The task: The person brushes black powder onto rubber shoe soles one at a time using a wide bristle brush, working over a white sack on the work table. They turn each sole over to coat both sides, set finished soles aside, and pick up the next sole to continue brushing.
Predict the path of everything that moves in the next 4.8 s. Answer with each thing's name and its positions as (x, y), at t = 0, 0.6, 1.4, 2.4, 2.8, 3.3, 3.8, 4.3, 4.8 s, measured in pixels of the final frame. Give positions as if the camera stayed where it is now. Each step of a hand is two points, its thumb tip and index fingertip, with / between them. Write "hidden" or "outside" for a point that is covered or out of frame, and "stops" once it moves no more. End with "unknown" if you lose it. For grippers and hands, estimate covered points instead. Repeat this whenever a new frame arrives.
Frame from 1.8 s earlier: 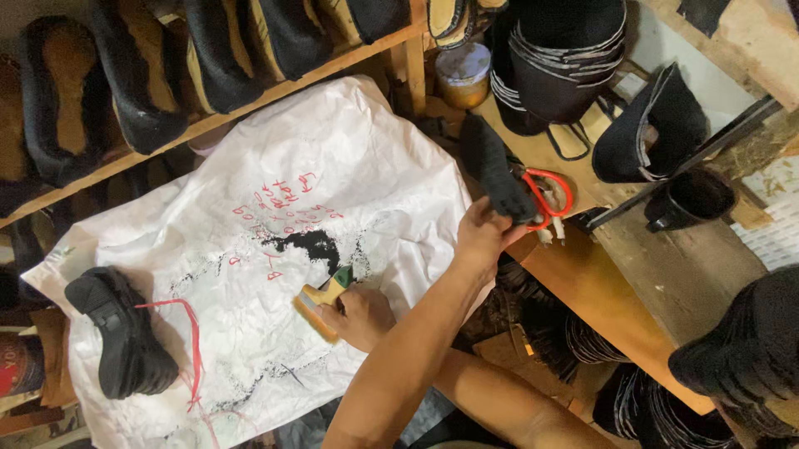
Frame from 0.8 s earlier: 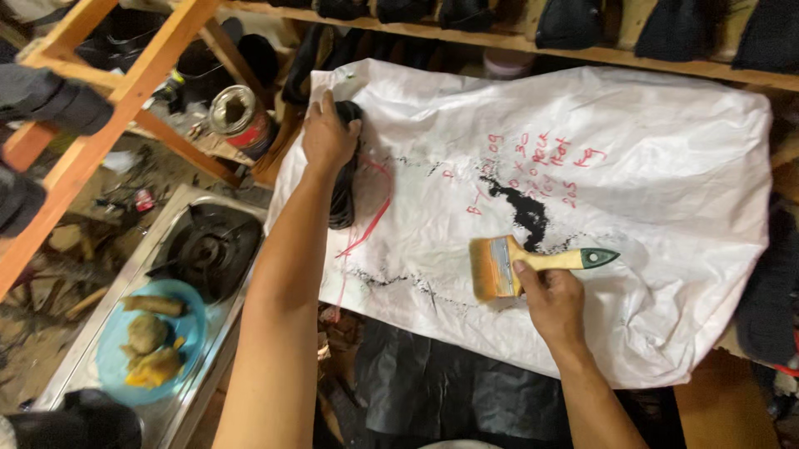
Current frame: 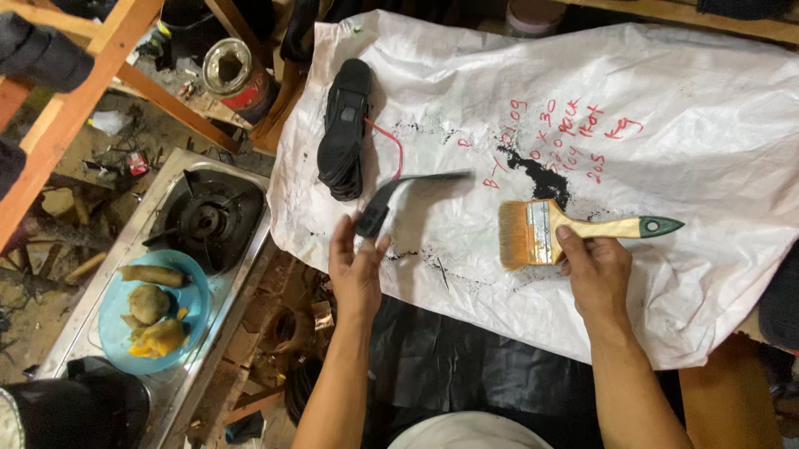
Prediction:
wide bristle brush with green-tipped wooden handle: (556, 232) (465, 221) (487, 130) (449, 229) (438, 224) (471, 130) (500, 124) (445, 189) (479, 129)
black rubber shoe sole: (397, 190) (456, 187) (446, 204) (455, 181) (454, 176) (442, 199) (437, 190) (427, 219) (437, 200)
left hand: (371, 247)/(349, 216) (417, 264)/(413, 235) (417, 265)/(405, 234) (419, 251)/(412, 223) (420, 250)/(409, 227) (414, 255)/(408, 234) (419, 259)/(417, 230) (402, 254)/(399, 241) (402, 252)/(401, 235)
right hand: (562, 230)/(560, 231) (465, 227)/(470, 213) (466, 140)/(489, 140) (457, 243)/(461, 229) (443, 223)/(455, 209) (460, 144)/(477, 148) (498, 136)/(506, 129) (449, 189)/(459, 182) (467, 137)/(485, 140)

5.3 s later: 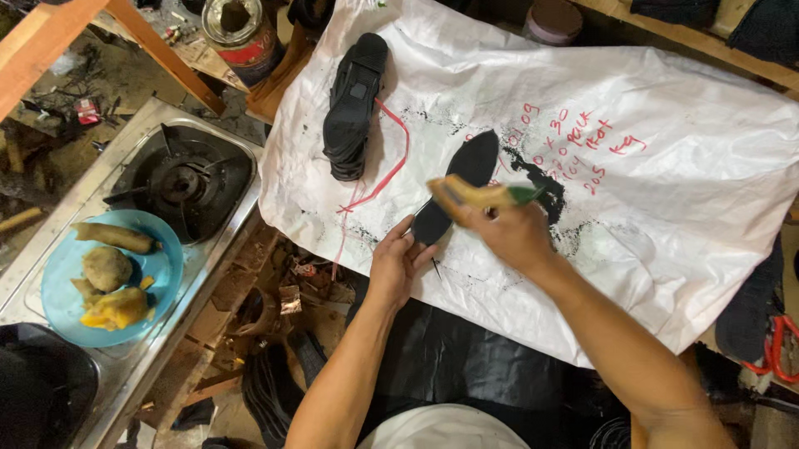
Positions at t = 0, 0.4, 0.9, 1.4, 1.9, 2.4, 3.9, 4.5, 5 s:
wide bristle brush with green-tipped wooden handle: (468, 198) (459, 181) (526, 123) (463, 186) (499, 153) (501, 254) (483, 324) (522, 290) (499, 292)
black rubber shoe sole: (464, 172) (435, 208) (447, 193) (433, 227) (444, 216) (439, 256) (738, 325) (732, 322) (732, 322)
black rubber shoe sole: (353, 102) (353, 102) (353, 102) (353, 102) (353, 102) (353, 102) (353, 102) (353, 102) (370, 131)
left hand: (409, 237)/(414, 217) (408, 233)/(403, 219) (406, 247)/(406, 228) (407, 259)/(404, 238) (402, 260)/(403, 243) (411, 294)/(407, 241) (715, 369)/(710, 329) (537, 199)/(540, 167) (397, 83)/(378, 56)
right hand: (465, 217)/(473, 204) (462, 183)/(472, 178) (521, 132)/(534, 145) (460, 191)/(471, 185) (502, 155)/(519, 165) (503, 263)/(497, 262) (494, 326)/(484, 339) (527, 299)/(523, 293) (504, 296)/(497, 299)

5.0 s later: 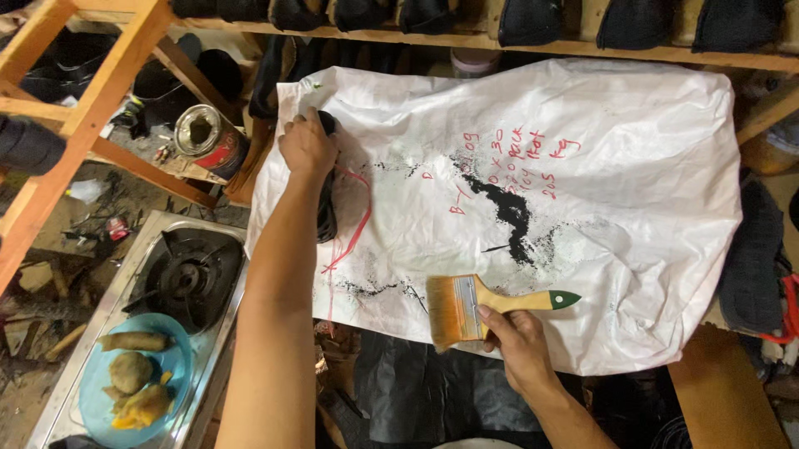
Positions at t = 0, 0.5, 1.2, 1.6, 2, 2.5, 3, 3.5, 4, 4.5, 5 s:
wide bristle brush with green-tipped wooden handle: (479, 307) (500, 278) (423, 213) (400, 259) (431, 179) (424, 197) (425, 268) (441, 252) (433, 198) (473, 145) (459, 173)
black rubber shoe sole: (323, 181) (368, 185) (418, 243) (421, 212) (414, 240) (419, 237) (431, 199) (439, 203) (416, 242) (409, 224) (411, 235)
left hand: (336, 132)/(312, 114) (343, 226)/(309, 197) (394, 294)/(380, 271) (396, 291)/(381, 268) (389, 294)/(372, 271) (394, 280)/(377, 260) (406, 269)/(391, 250) (402, 270)/(390, 254) (391, 286)/(383, 271) (392, 293)/(381, 268) (376, 280)/(375, 269)
right hand: (483, 310)/(480, 314) (505, 282)/(501, 282) (413, 236)/(427, 228) (403, 250)/(418, 240) (423, 185)/(442, 182) (419, 209)/(434, 206) (428, 271)/(433, 257) (441, 266)/(448, 251) (428, 209)/(448, 205) (466, 155)/(481, 153) (453, 185)/(457, 181)

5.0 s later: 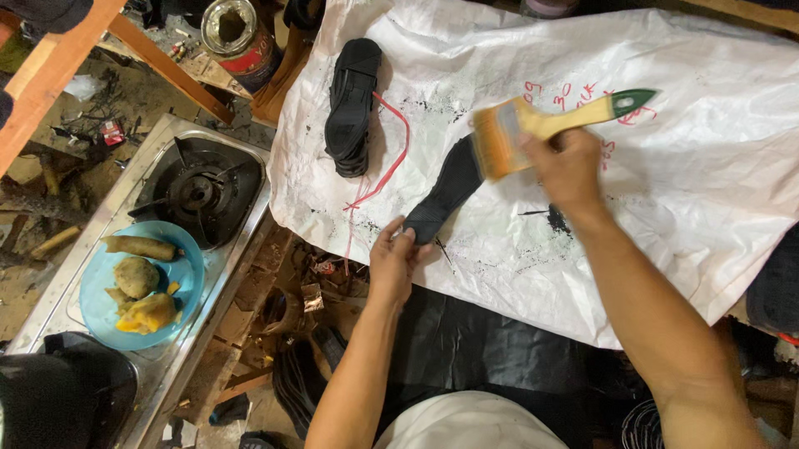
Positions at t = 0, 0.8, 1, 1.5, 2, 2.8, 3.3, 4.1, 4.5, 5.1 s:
wide bristle brush with green-tipped wooden handle: (527, 131) (502, 123) (525, 107) (482, 146) (484, 137) (533, 188) (514, 221) (502, 287) (466, 296) (464, 303)
black rubber shoe sole: (449, 190) (451, 188) (454, 182) (433, 200) (440, 196) (463, 187) (472, 171) (496, 238) outside (770, 288)
left hand: (409, 229)/(407, 218) (417, 235)/(408, 217) (429, 243)/(412, 210) (405, 234)/(410, 226) (413, 239)/(411, 227) (430, 236)/(430, 223) (447, 229)/(443, 210) (485, 285)/(494, 231) (786, 349)/outside (730, 336)/(726, 302)
right hand: (519, 143)/(522, 140) (502, 125)/(520, 127) (519, 113)/(535, 115) (481, 153)/(486, 143) (484, 140)/(501, 147) (525, 193)/(536, 198) (507, 237)/(513, 227) (494, 293)/(498, 280) (476, 334)/(478, 314) (476, 338)/(475, 325)

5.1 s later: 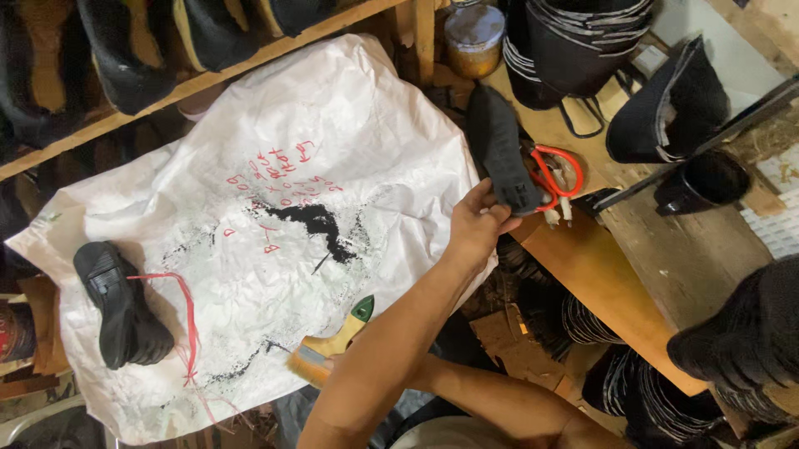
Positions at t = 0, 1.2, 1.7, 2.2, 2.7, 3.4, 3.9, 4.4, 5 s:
wide bristle brush with green-tipped wooden handle: (326, 348) (324, 295) (326, 267) (248, 273) (222, 215) (248, 296) (240, 274) (231, 248) (216, 175)
black rubber shoe sole: (503, 150) (453, 171) stops
black rubber shoe sole: (117, 303) (139, 271) (110, 258) (241, 251) (243, 274) (236, 233) (239, 238) (254, 282) (228, 261)
left hand: (504, 208)/(492, 182) (117, 222)/(85, 219) (111, 289)/(53, 290) (259, 333)/(246, 316) (258, 329)/(242, 306) (251, 308)/(237, 288) (253, 312)/(243, 292) (255, 322)/(246, 303) (241, 330)/(213, 311)
right hand: (355, 368)/(352, 356) (324, 300)/(336, 304) (324, 278)/(335, 279) (251, 278)/(261, 264) (219, 234)/(240, 227) (259, 302)/(256, 282) (245, 294)/(249, 275) (232, 236)/(251, 222) (217, 183)/(237, 176)

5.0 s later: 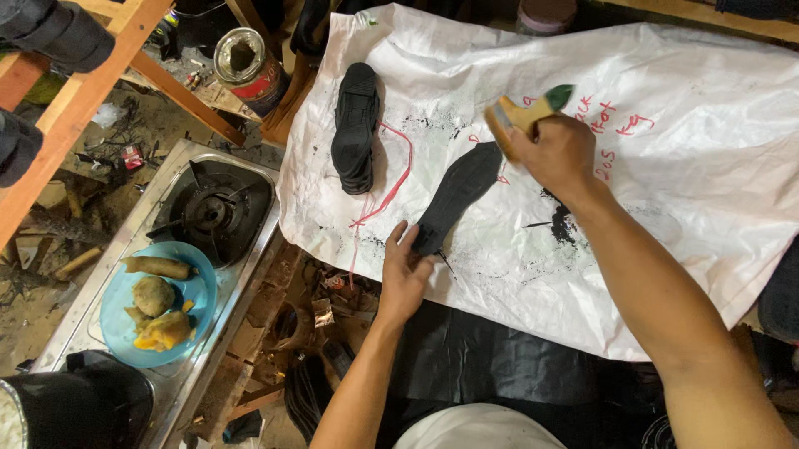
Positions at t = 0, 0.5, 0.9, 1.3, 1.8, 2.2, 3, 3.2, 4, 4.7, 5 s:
wide bristle brush with green-tipped wooden handle: (519, 121) (510, 149) (444, 206) (476, 161) (486, 135) (505, 121) (454, 182) (468, 164) (521, 190) (515, 216) (523, 220)
black rubber shoe sole: (457, 195) (443, 198) (453, 179) (444, 213) (448, 201) (448, 194) (429, 229) (436, 220) (415, 236) outside (792, 307)
left hand: (424, 257)/(414, 223) (412, 240)/(414, 224) (418, 253)/(417, 232) (414, 250)/(413, 231) (412, 246)/(412, 229) (419, 253)/(406, 224) (409, 258)/(408, 246) (411, 258)/(409, 245) (394, 271)/(394, 245) outside (762, 344)/(748, 305)
right hand: (516, 129)/(532, 135) (506, 165)/(509, 163) (452, 202)/(458, 199) (466, 177)/(480, 174) (483, 138)/(499, 139) (495, 131)/(511, 133) (455, 190)/(474, 189) (480, 160)/(495, 161) (510, 196)/(520, 203) (510, 232)/(513, 243) (517, 230)/(521, 240)

